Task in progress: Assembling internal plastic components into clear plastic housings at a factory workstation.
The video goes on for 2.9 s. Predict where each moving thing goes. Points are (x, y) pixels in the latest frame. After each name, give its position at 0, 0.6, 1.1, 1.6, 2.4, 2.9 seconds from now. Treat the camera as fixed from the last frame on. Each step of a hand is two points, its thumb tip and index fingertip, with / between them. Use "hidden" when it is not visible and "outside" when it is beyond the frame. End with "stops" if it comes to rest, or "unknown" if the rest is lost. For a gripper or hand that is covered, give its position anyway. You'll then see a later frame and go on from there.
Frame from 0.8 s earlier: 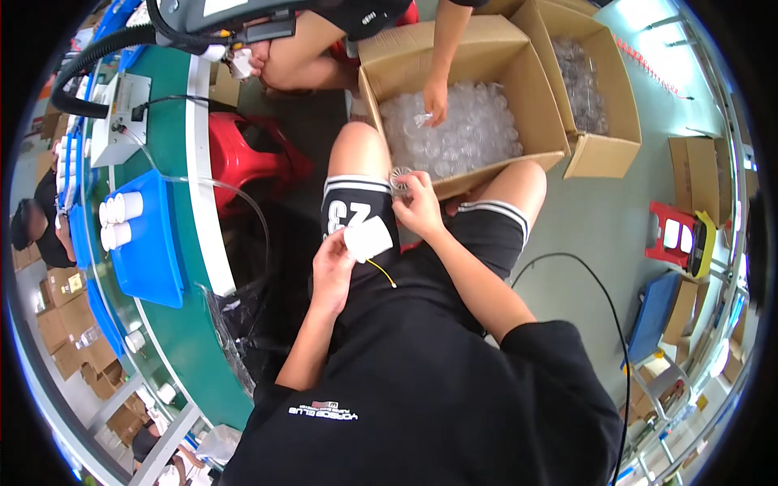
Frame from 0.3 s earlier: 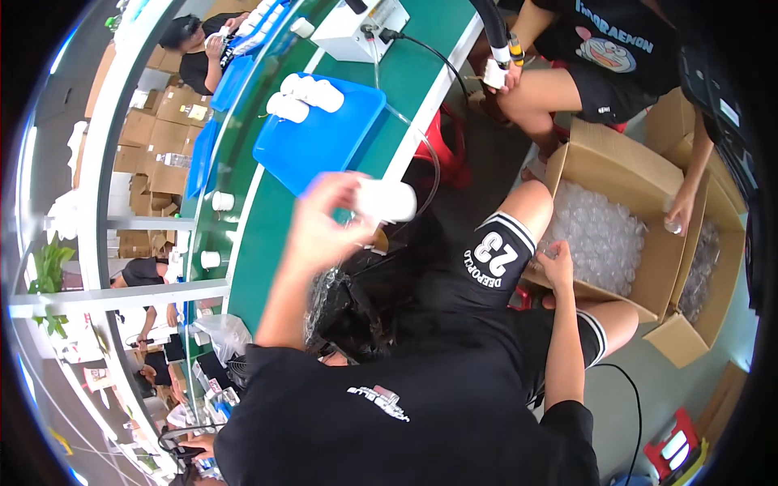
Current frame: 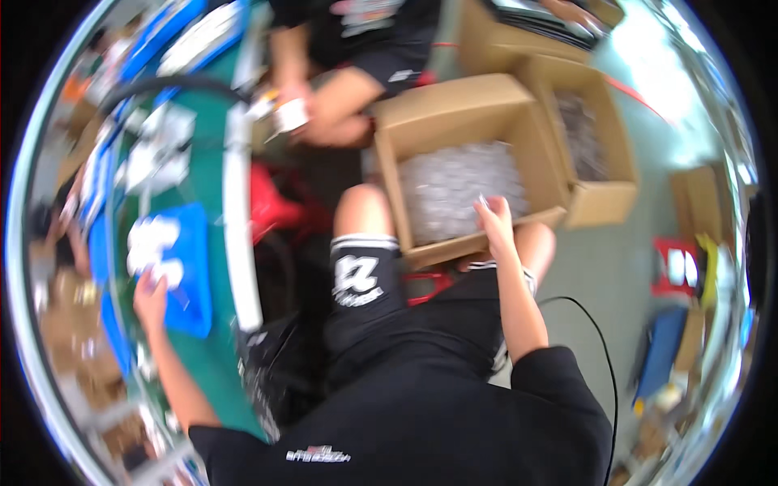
white plastic housing with yellow wire: (167, 273) (218, 221) hidden hidden hidden hidden
left hand: (174, 263)/(161, 253) (365, 248)/(361, 232) (463, 240)/(458, 234) (497, 179)/(494, 172) (495, 159)/(495, 159) (494, 161)/(492, 159)
right hand: (496, 205)/(505, 202) (524, 203)/(528, 202) (517, 230)/(522, 230) (523, 179)/(528, 178) (528, 180)/(528, 178) (527, 174)/(530, 172)

